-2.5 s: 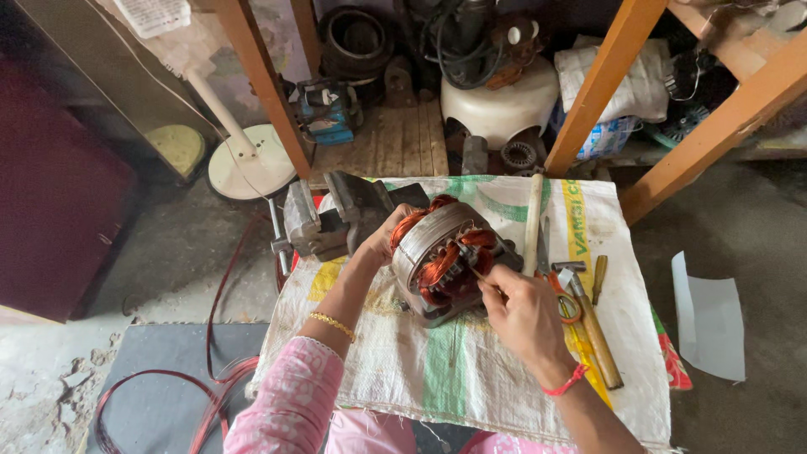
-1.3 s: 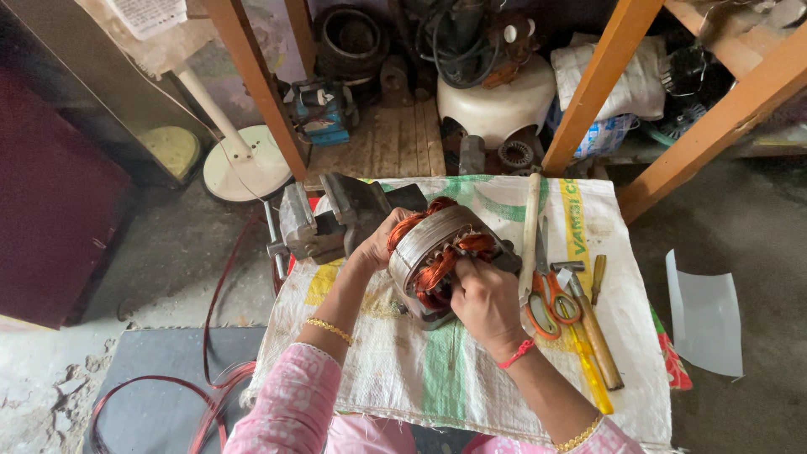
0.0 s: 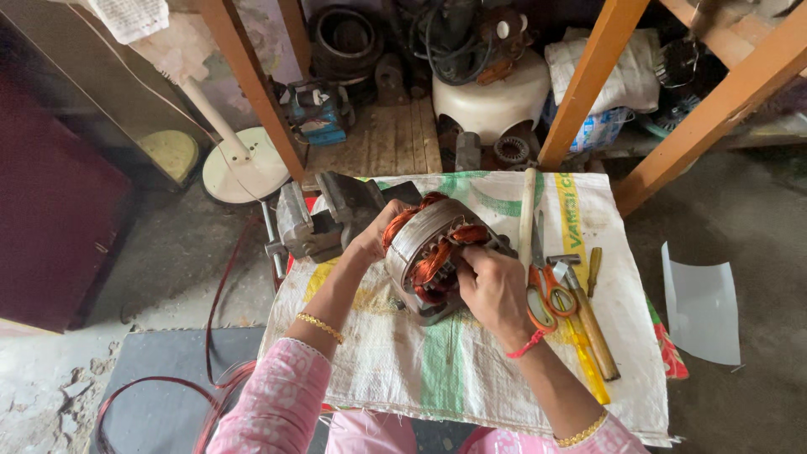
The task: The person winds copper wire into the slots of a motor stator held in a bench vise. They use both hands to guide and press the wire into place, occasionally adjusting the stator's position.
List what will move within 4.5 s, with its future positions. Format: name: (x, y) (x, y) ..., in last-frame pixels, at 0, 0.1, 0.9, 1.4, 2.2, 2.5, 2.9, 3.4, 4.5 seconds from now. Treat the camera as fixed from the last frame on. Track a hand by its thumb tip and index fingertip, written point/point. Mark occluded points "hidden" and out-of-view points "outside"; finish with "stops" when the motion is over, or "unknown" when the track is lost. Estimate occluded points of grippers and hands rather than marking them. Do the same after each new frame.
left hand: (427, 238)/(422, 236) (425, 236)/(423, 235) (426, 237)/(431, 218) (415, 226)/(425, 210) (421, 237)/(428, 211) (422, 238)/(430, 214) (424, 241)/(429, 211) (424, 222)/(435, 220) (421, 239)/(428, 213)
right hand: (465, 263)/(463, 256) (465, 263)/(462, 254) (463, 276)/(455, 268) (467, 287)/(467, 283) (455, 268)/(459, 288) (453, 271)/(461, 280) (462, 284)/(461, 279) (466, 288)/(462, 281) (457, 264)/(458, 257)

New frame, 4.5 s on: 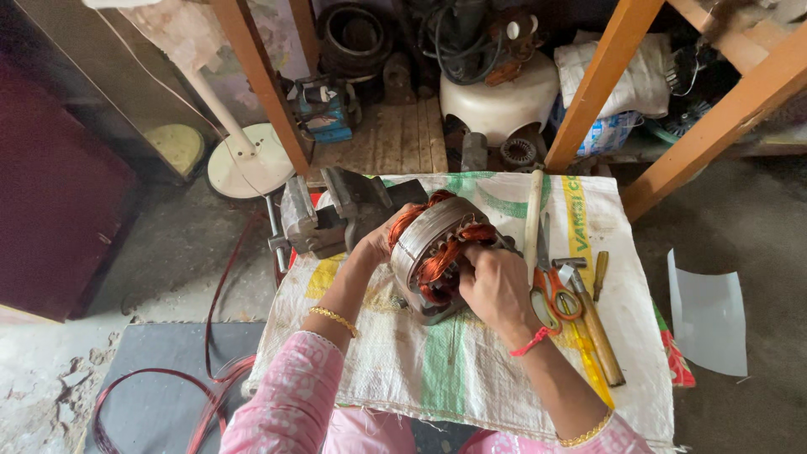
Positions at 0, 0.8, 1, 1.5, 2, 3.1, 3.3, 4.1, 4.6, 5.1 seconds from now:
right hand: (466, 266)/(467, 259) (480, 283)/(477, 282) (482, 280)/(480, 279) (457, 267)/(460, 263) (465, 271)/(472, 284) (462, 260)/(466, 256) (465, 262)/(467, 257) (478, 278)/(478, 279) (477, 286)/(478, 285) (457, 263)/(463, 265)

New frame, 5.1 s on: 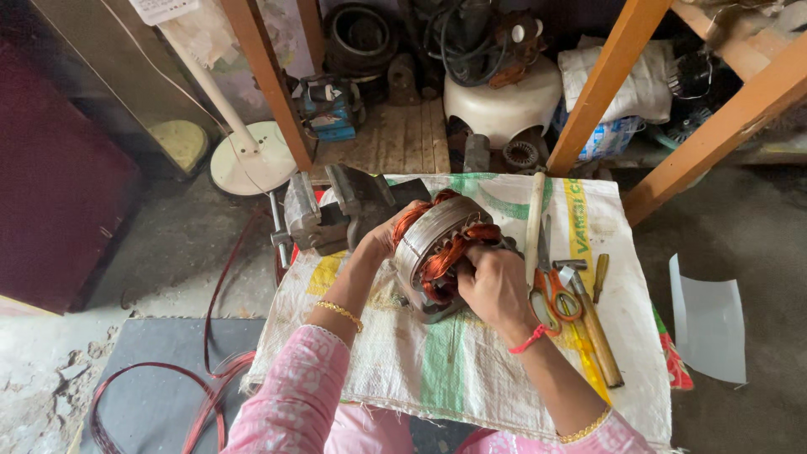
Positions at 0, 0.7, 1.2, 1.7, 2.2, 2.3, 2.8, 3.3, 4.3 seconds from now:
left hand: (434, 237)/(439, 212) (443, 235)/(447, 229) (445, 240)/(451, 226) (432, 203)/(439, 209) (434, 218)/(439, 210) (435, 227)/(440, 210) (438, 221)/(442, 213) (439, 232)/(442, 213) (442, 233)/(447, 228)
right hand: (460, 262)/(465, 264) (465, 275)/(471, 281) (476, 292)/(480, 290) (462, 262)/(466, 262) (465, 264)/(471, 269) (468, 269)/(476, 272) (478, 288)/(478, 281) (461, 266)/(460, 261) (471, 282)/(470, 277)

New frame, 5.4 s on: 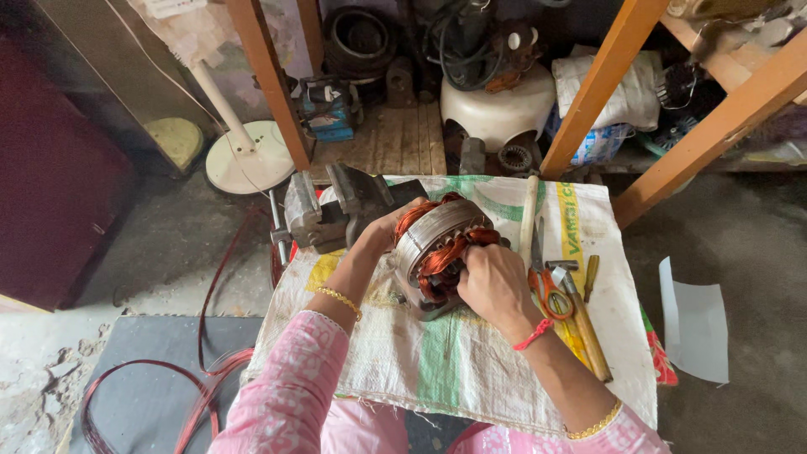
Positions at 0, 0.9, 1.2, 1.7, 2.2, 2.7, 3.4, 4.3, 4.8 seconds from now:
left hand: (436, 217)/(439, 212) (430, 212)/(443, 210) (432, 230)/(444, 210) (436, 230)/(446, 213) (437, 237)/(445, 216) (433, 215)/(445, 210) (438, 232)/(446, 217) (440, 227)/(451, 223) (441, 232)/(449, 227)
right hand: (469, 268)/(474, 265) (465, 265)/(466, 262) (465, 268)/(467, 261) (470, 272)/(466, 265) (517, 313)/(521, 304) (471, 297)/(466, 268) (469, 286)/(469, 271) (460, 286)/(468, 267) (450, 285)/(470, 272)

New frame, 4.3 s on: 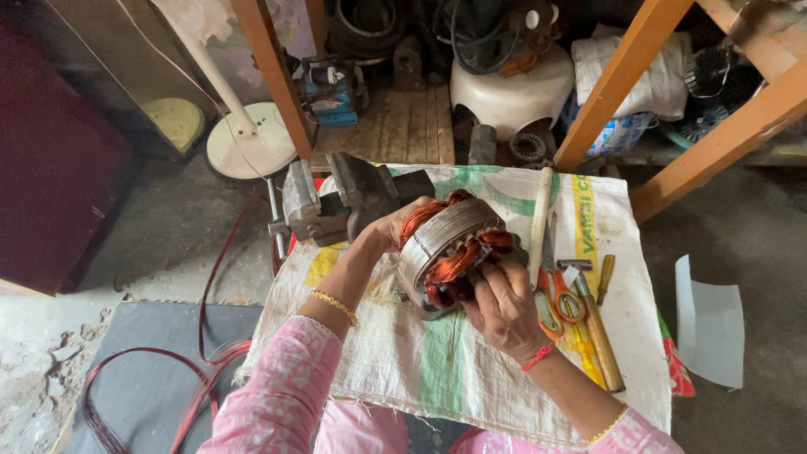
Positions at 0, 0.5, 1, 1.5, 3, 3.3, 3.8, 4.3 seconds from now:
right hand: (465, 290)/(474, 271) (455, 290)/(477, 277) (459, 297)/(479, 278) (464, 297)/(477, 281) (473, 293)/(481, 281) (479, 294)/(483, 286) (485, 309)/(483, 269) (471, 302)/(470, 270)

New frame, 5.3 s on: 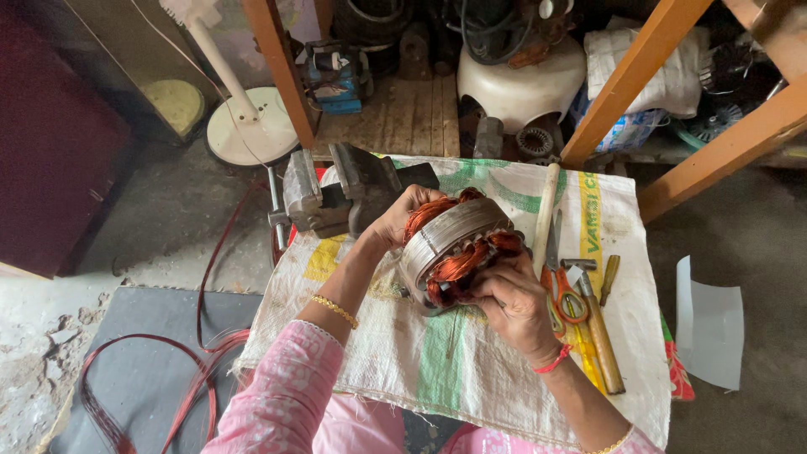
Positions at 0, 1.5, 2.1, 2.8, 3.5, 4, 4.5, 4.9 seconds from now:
motor stator with copper windings: (458, 247) (468, 251) (461, 255) (460, 255) (457, 254) (458, 256) (462, 268) (462, 268)
small white insulation paper strip: hidden hidden (512, 319) (510, 290) (501, 284) (494, 280) (526, 323) (510, 362)
left hand: (449, 220)/(455, 217) (454, 224)/(458, 210) (447, 217)/(453, 211) (453, 222)/(458, 212) (450, 216)/(454, 213) (449, 222)/(456, 215) (352, 222)/(348, 203) (503, 366)/(497, 363)
right hand: (473, 294)/(476, 292) (494, 312)/(496, 295) (513, 329)/(520, 320) (520, 303)/(521, 295) (490, 285)/(487, 274) (499, 290)/(498, 280) (523, 334)/(531, 308) (517, 367)/(518, 343)

